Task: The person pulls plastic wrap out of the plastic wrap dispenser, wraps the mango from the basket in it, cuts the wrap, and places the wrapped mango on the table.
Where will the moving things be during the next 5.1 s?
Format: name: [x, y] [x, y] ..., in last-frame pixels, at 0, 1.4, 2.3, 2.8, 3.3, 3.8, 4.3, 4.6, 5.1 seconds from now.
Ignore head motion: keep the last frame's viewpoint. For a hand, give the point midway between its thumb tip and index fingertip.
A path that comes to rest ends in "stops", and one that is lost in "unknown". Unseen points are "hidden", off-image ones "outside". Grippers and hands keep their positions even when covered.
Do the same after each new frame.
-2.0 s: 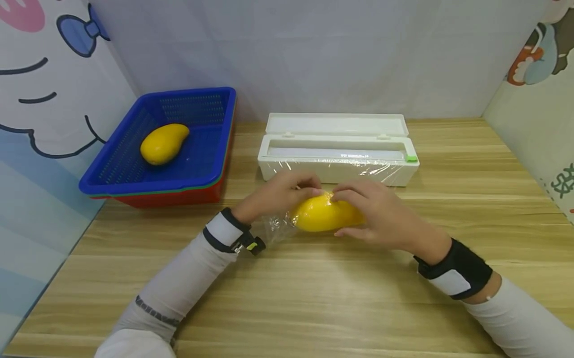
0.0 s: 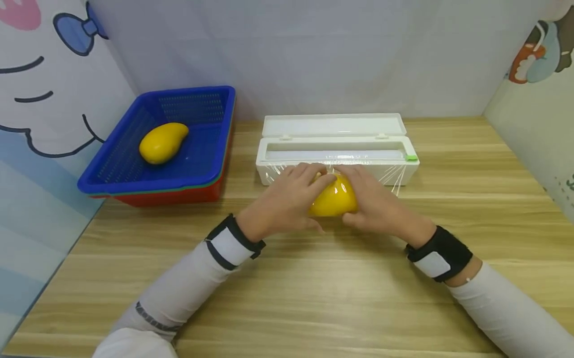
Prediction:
yellow mango: [332, 197] [333, 189] [329, 187] [328, 191] [327, 192] [326, 192] [326, 189] [325, 188] [325, 184]
left hand: [324, 203] [313, 193] [308, 189] [311, 188] [308, 181] [309, 179] [310, 179] [309, 174] [308, 171]
right hand: [332, 191] [336, 188] [334, 188] [335, 191] [336, 188] [335, 185] [331, 175] [331, 179] [332, 185]

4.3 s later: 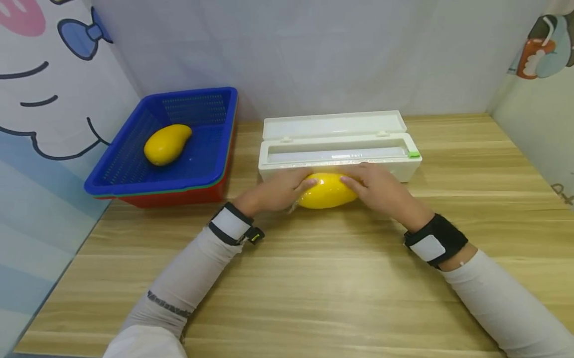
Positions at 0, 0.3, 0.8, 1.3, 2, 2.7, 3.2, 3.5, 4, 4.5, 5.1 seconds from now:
left hand: [311, 180] [311, 175] [310, 172] [313, 186] [310, 185] [311, 187] [309, 186] [309, 186] [286, 163] [273, 163] [273, 165]
right hand: [333, 176] [333, 180] [334, 186] [334, 186] [335, 184] [334, 187] [335, 188] [335, 186] [338, 186] [395, 149] [401, 156]

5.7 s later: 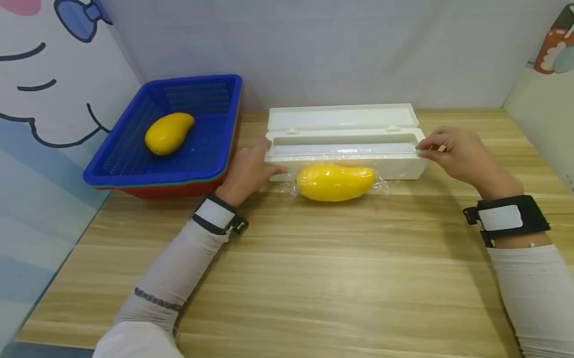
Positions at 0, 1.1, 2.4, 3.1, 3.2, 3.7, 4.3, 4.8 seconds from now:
green slide cutter: [419, 151] [400, 153] [391, 152] [388, 151] [387, 151] [385, 150] [383, 151] [366, 148]
right hand: [408, 154] [390, 155] [381, 154] [378, 154] [378, 154] [376, 153] [372, 153] [356, 152]

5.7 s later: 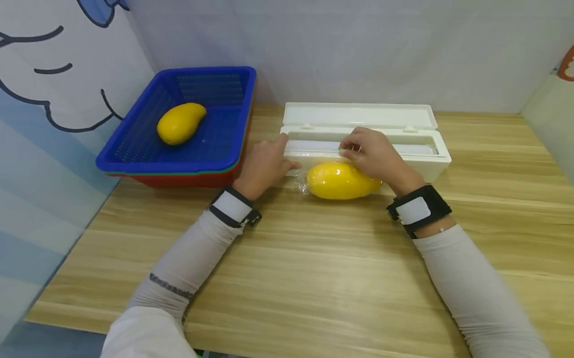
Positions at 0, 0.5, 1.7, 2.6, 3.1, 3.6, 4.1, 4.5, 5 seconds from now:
yellow mango: [343, 180] [343, 180] [343, 180] [343, 180] [343, 180] [343, 180] [343, 180] [343, 180] [352, 195]
clear plastic wrap sheet: [343, 176] [343, 176] [343, 176] [343, 176] [343, 176] [343, 176] [343, 176] [343, 176] [350, 191]
green slide cutter: [341, 152] [331, 152] [307, 151] hidden hidden hidden [287, 153] stops
left hand: [289, 161] [289, 160] [288, 159] [288, 158] [284, 156] [282, 154] [289, 159] [290, 162] [308, 171]
right hand: [335, 154] [325, 155] [301, 153] [285, 153] [282, 153] [282, 152] [315, 137] [372, 159] [359, 184]

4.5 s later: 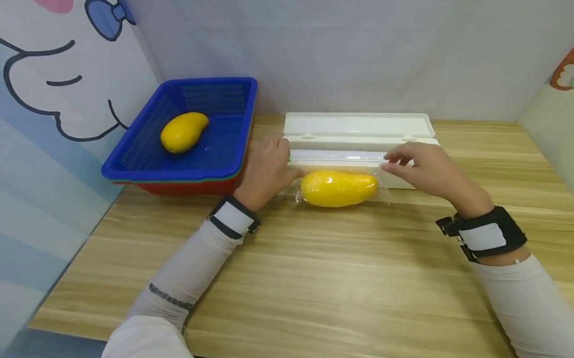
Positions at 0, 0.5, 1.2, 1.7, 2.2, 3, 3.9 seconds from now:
yellow mango: [338, 188] [346, 198] [351, 186] [362, 193] [364, 187] [372, 183] [361, 176]
clear plastic wrap sheet: [339, 185] [347, 196] [352, 186] [362, 194] [364, 187] [373, 183] [361, 176]
left hand: [291, 169] [308, 177] [327, 161] [347, 192] [341, 177] [320, 152] [318, 145]
right hand: [371, 166] [359, 190] [359, 171] [365, 174] [365, 159] [377, 147] [365, 146]

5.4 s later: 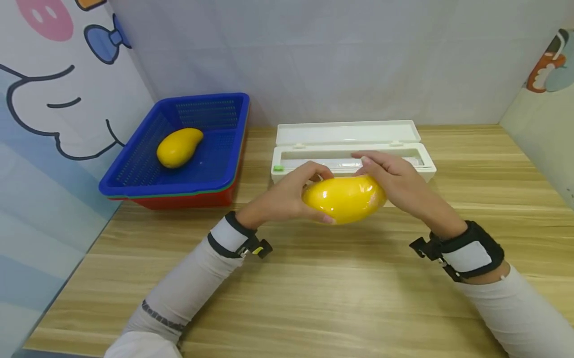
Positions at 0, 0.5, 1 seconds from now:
yellow mango: [344, 199] [348, 222] [350, 238]
clear plastic wrap sheet: [344, 199] [348, 222] [350, 238]
left hand: [329, 197] [331, 219] [331, 231]
right hand: [349, 164] [345, 213] [347, 227]

